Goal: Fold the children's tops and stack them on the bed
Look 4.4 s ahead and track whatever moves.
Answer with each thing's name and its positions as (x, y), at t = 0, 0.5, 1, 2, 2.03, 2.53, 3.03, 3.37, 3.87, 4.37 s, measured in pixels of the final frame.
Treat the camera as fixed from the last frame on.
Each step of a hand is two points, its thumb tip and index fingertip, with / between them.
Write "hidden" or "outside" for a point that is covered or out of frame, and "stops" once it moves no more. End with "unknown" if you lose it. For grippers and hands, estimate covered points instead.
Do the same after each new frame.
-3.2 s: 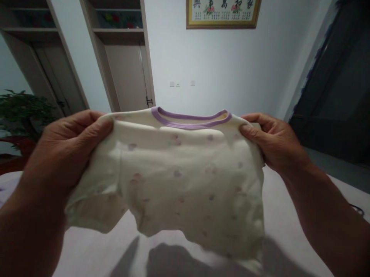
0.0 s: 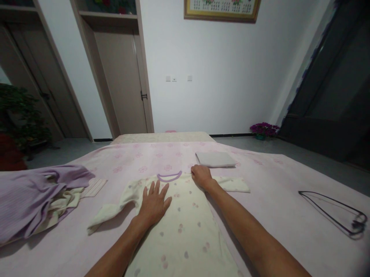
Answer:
right hand: (194, 173)/(193, 174) (220, 175)/(216, 171) (241, 180)/(245, 180) (244, 178)/(243, 174) (240, 177)/(239, 172) (215, 187)/(220, 179) (216, 186)/(219, 177) (222, 184)/(226, 176) stops

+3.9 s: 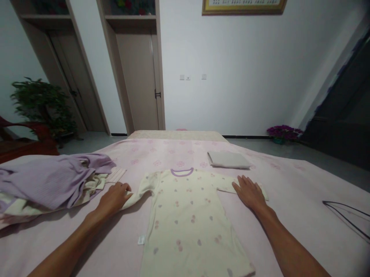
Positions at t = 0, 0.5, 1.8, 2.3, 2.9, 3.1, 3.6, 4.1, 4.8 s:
left hand: (131, 194)/(129, 194) (113, 182)/(111, 175) (110, 193)/(111, 185) (134, 197)/(140, 196) (123, 189)/(120, 190) (141, 197)/(144, 190) (134, 184)/(134, 182) (136, 184)/(136, 182) (119, 193)/(115, 192)

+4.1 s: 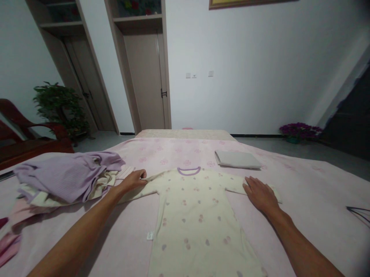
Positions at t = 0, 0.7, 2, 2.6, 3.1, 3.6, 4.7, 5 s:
left hand: (144, 182)/(144, 179) (129, 189)/(125, 188) (143, 187)/(142, 189) (181, 182)/(177, 172) (191, 199)/(186, 185) (188, 228)/(187, 205) outside/(191, 254) outside/(191, 254)
right hand: (247, 185)/(247, 179) (246, 186)/(247, 180) (246, 185)/(247, 180) (247, 186)/(247, 180) (203, 202)/(206, 187) (203, 218)/(208, 199) (273, 211)/(275, 203) (278, 212)/(278, 204)

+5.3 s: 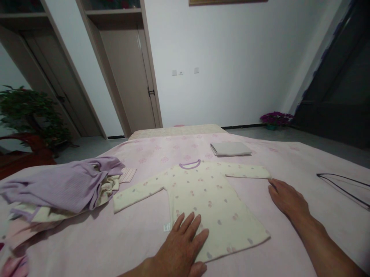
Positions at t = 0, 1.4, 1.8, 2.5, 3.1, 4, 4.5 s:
cream patterned children's top with purple collar: (201, 200) (201, 200) (201, 200) (197, 197) (196, 192) (201, 193) (199, 194)
left hand: (199, 271)/(208, 233) (201, 260)/(207, 236) (184, 209)/(189, 211) (171, 169)/(168, 170) (171, 161)/(170, 162) (195, 184)/(192, 173) unknown
right hand: (272, 187)/(270, 181) (273, 188)/(270, 182) (272, 188)/(269, 183) (210, 160)/(211, 162) (210, 157)/(211, 158) (239, 163)/(237, 158) (256, 165)/(260, 167)

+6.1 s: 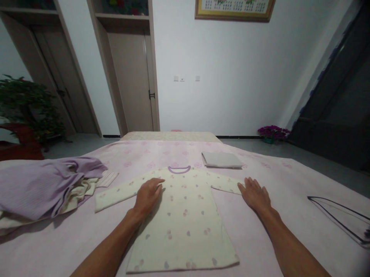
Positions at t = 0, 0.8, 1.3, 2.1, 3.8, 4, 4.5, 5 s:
left hand: (160, 184)/(163, 181) (109, 175)/(107, 174) (130, 176)/(133, 170) (116, 191)/(123, 187) (130, 188)/(131, 183) (131, 190)/(134, 187) (123, 184)/(121, 184) (162, 184)/(162, 174)

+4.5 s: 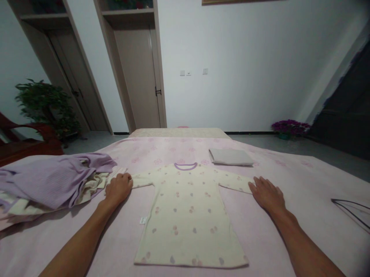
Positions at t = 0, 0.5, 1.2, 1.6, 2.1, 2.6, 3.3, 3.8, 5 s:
left hand: (131, 180)/(129, 180) (169, 181)/(169, 171) (140, 178)/(139, 172) (171, 197)/(167, 184) unknown
right hand: (252, 184)/(256, 179) (253, 183)/(256, 179) (254, 184)/(257, 179) (207, 196)/(208, 183) (207, 216)/(208, 196) (207, 216)/(207, 196) (207, 221)/(204, 200) (206, 237)/(197, 209) (193, 173)/(197, 165)

